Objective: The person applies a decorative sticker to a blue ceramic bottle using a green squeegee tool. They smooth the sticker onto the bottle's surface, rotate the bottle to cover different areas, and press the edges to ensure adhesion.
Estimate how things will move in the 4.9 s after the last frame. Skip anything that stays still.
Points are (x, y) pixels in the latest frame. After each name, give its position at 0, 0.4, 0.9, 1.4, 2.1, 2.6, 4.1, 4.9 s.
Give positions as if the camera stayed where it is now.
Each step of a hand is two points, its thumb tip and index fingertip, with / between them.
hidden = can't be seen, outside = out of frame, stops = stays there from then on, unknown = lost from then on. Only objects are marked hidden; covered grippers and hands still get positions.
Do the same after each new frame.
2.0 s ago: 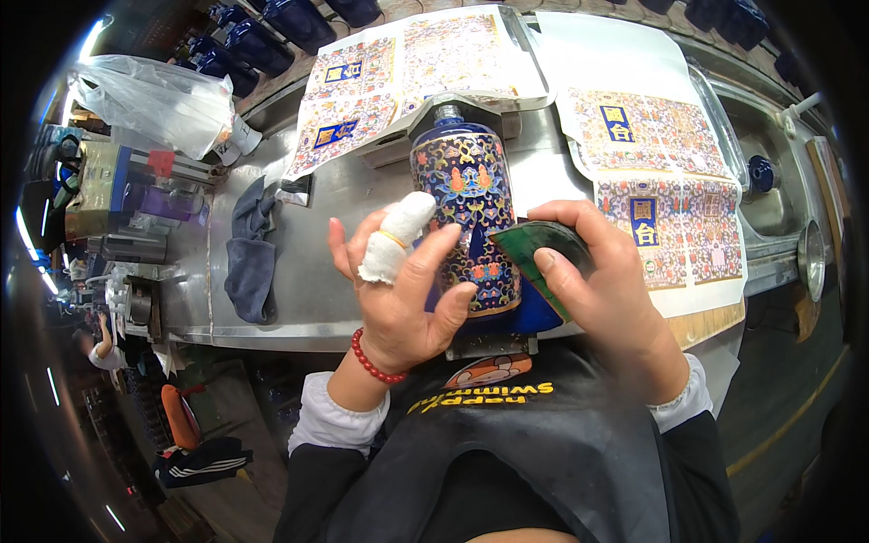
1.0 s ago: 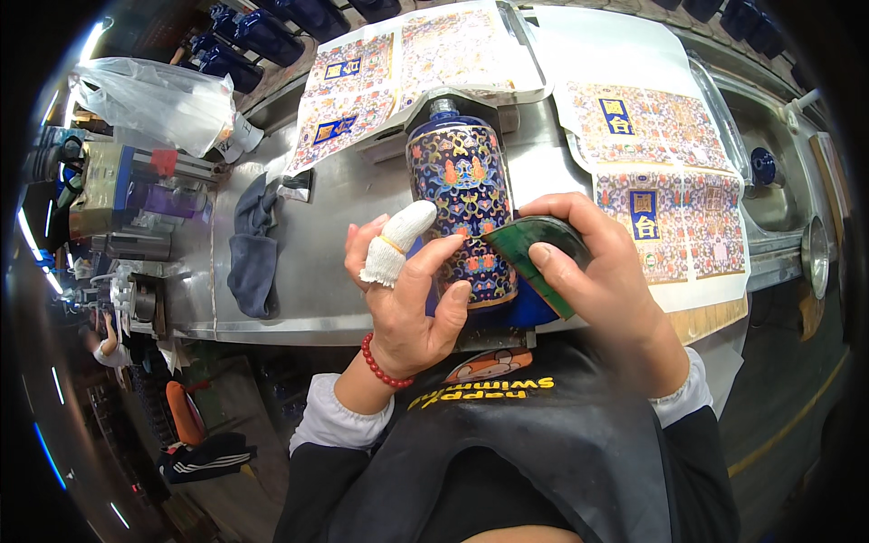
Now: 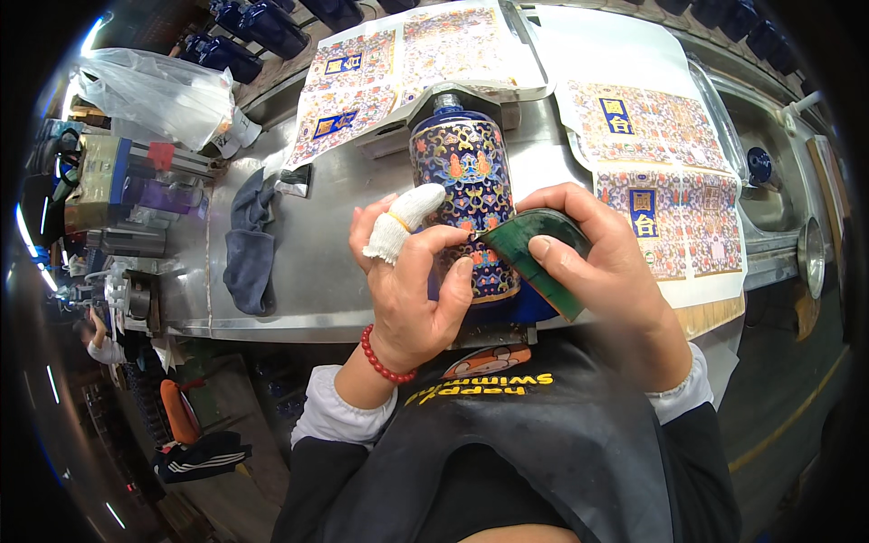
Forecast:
green squeegee: (536, 251) (534, 249) (534, 244) (533, 245) (532, 248) (554, 246) (549, 208) (530, 206)
left hand: (463, 264)/(458, 232) (466, 255)/(459, 230) (460, 240)/(458, 226) (460, 239)/(457, 224) (464, 255)/(463, 229) (494, 312)/(499, 267) (462, 269)/(443, 179) (484, 277)/(456, 195)
right hand: (539, 247)/(524, 212) (534, 236)/(521, 205) (537, 240)/(518, 204) (532, 239)/(517, 203) (533, 241)/(517, 207) (556, 240)/(543, 206) (555, 231)/(538, 183) (521, 240)/(487, 191)

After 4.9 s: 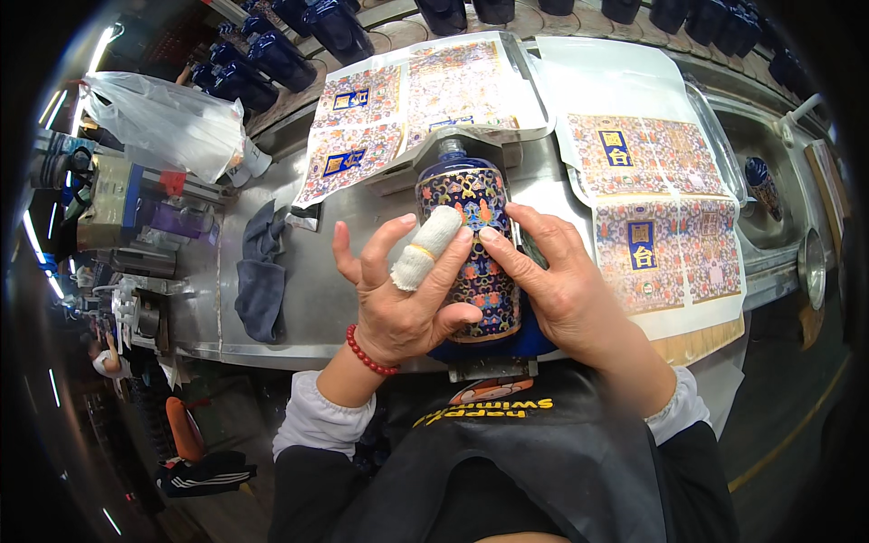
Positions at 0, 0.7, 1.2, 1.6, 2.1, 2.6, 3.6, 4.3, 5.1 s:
green squeegee: (530, 247) (530, 236) (535, 239) (540, 214) (541, 221) (542, 229) (535, 257) (533, 251) (552, 277)
left hand: (486, 316)/(460, 238) (483, 308)/(454, 214) (480, 286)/(449, 175) (455, 260)/(446, 187) (468, 265)/(454, 188) (493, 276)/(472, 174) (518, 355)/(463, 264) (497, 362)/(451, 275) (484, 332)/(482, 285)
right hand: (522, 279)/(489, 234) (521, 271)/(491, 210) (531, 272)/(501, 209) (532, 248)/(498, 180) (526, 225)/(488, 167) (544, 227)/(518, 167) (536, 241)/(534, 228) (528, 252)/(530, 229) (548, 283)/(546, 267)

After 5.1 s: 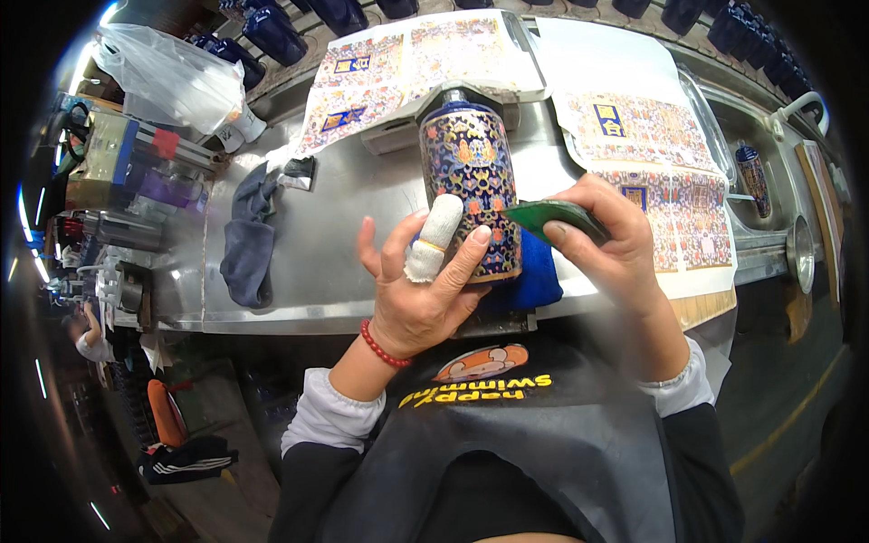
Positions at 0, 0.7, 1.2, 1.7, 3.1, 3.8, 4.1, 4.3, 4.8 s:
green squeegee: (554, 220) (555, 244) (568, 274) (550, 279) (521, 295) (540, 281) (540, 280) (540, 279) (543, 270)
left hand: (480, 286)/(482, 232) (491, 279)/(452, 207) (470, 303)/(476, 277) (466, 298)/(480, 280) (467, 298)/(481, 279) (464, 297)/(478, 274) (461, 294)/(479, 274) (460, 294)/(481, 274) (456, 288)/(482, 272)
right hand: (550, 227)/(548, 209) (561, 232)/(555, 216) (548, 296)/(518, 275) (533, 301)/(507, 277) (532, 320)/(524, 293) (530, 309)/(504, 274) (529, 311)/(503, 275) (531, 306)/(503, 274) (537, 296)/(504, 267)

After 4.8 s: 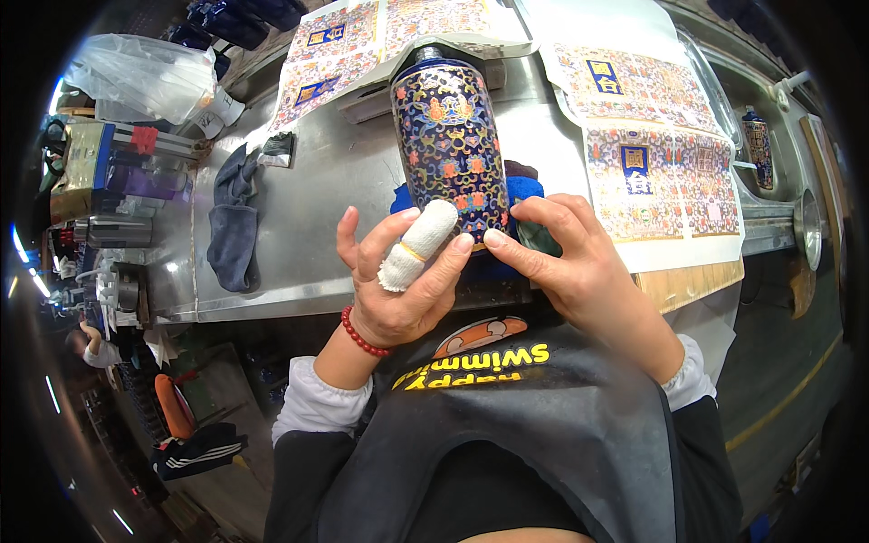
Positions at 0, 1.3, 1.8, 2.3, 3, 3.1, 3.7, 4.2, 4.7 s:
green squeegee: (536, 238) (540, 238) (501, 272) (511, 245) (505, 321) (501, 214) (461, 157) (482, 113) (499, 318)
left hand: (443, 259)/(468, 241) (474, 289)/(473, 251) (479, 253)/(400, 165) (466, 251)/(399, 165) (483, 244)/(404, 142) (480, 245)/(402, 146) (482, 255)/(401, 153) (493, 257)/(408, 150) (495, 251)/(398, 144)
right hand: (531, 265)/(492, 235) (547, 249)/(527, 211) (534, 285)/(523, 265) (541, 267)/(523, 247) (522, 278)/(498, 270) (525, 266)/(510, 255) (498, 188)/(483, 178) (497, 172)/(476, 152) (521, 280)/(492, 267)

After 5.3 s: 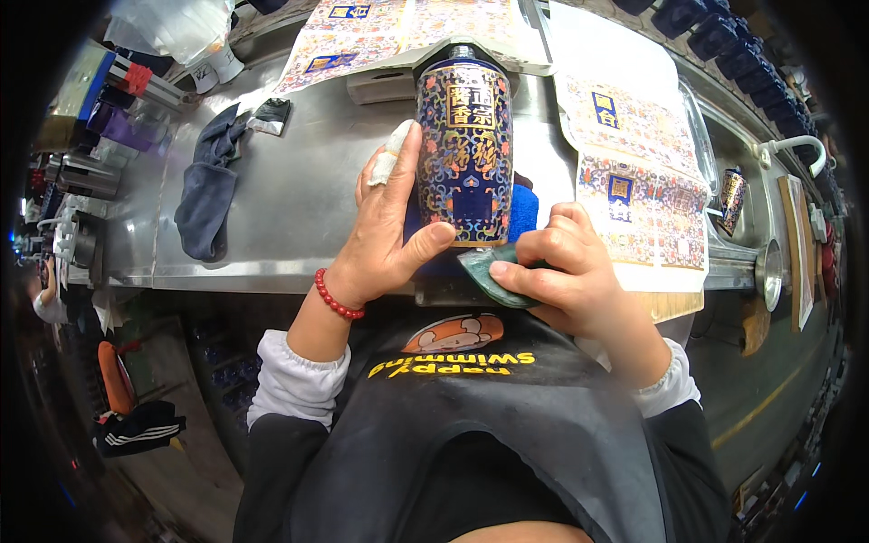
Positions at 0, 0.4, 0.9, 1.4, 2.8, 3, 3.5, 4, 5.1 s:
green squeegee: (496, 273) (523, 253) (522, 238) (471, 301) (491, 264) (477, 295) (488, 305) (514, 242) (546, 228)
left hand: (459, 236)/(409, 128) (456, 240)/(410, 141) (453, 284)/(461, 252) (441, 241)/(420, 164) (443, 228)/(419, 145) (439, 249)/(412, 152) (452, 249)/(418, 154) (448, 239)/(418, 154) (469, 243)/(411, 149)
right hand: (521, 290)/(503, 274) (514, 267)/(514, 242) (517, 232)/(526, 217) (505, 287)/(489, 269) (511, 278)/(502, 264) (498, 299)/(489, 282) (516, 296)/(500, 280) (517, 269)/(474, 241) (535, 245)/(526, 204)

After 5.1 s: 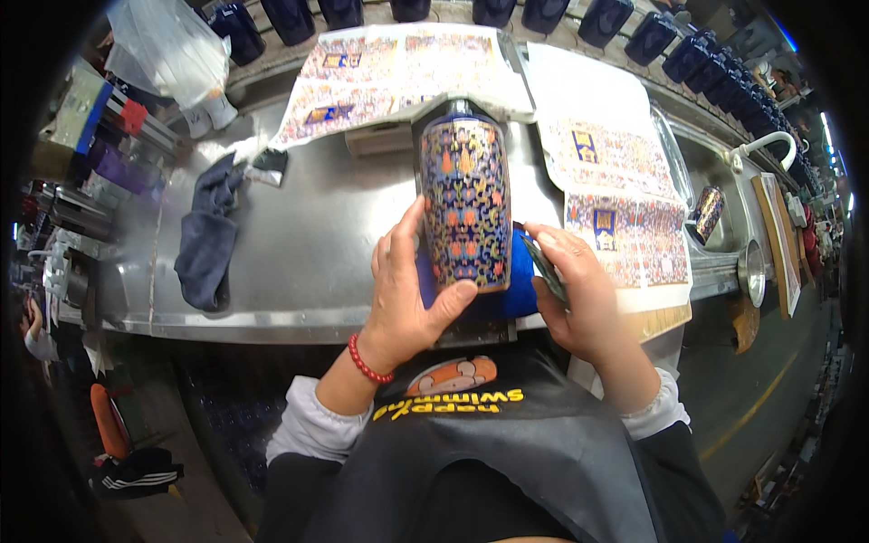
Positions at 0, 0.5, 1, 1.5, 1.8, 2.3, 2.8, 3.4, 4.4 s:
green squeegee: (543, 267) (526, 195) (526, 204) (528, 208) (533, 207) (528, 205) (530, 201) (542, 162) (539, 171)
left hand: (475, 287)/(414, 201) (482, 332)/(420, 207) (500, 337)/(459, 208) (533, 308)/(489, 189) (547, 290)/(503, 178) (544, 261)/(477, 162) (537, 237)/(470, 147) (439, 146)/(432, 137) (446, 149)/(436, 131)
right hand: (534, 284)/(526, 249) (510, 175)/(517, 156) (515, 189)/(519, 174) (518, 193)/(525, 177) (518, 193)/(526, 179) (519, 193)/(524, 181) (521, 196)/(525, 183) (536, 169)/(533, 132) (533, 172)/(533, 136)

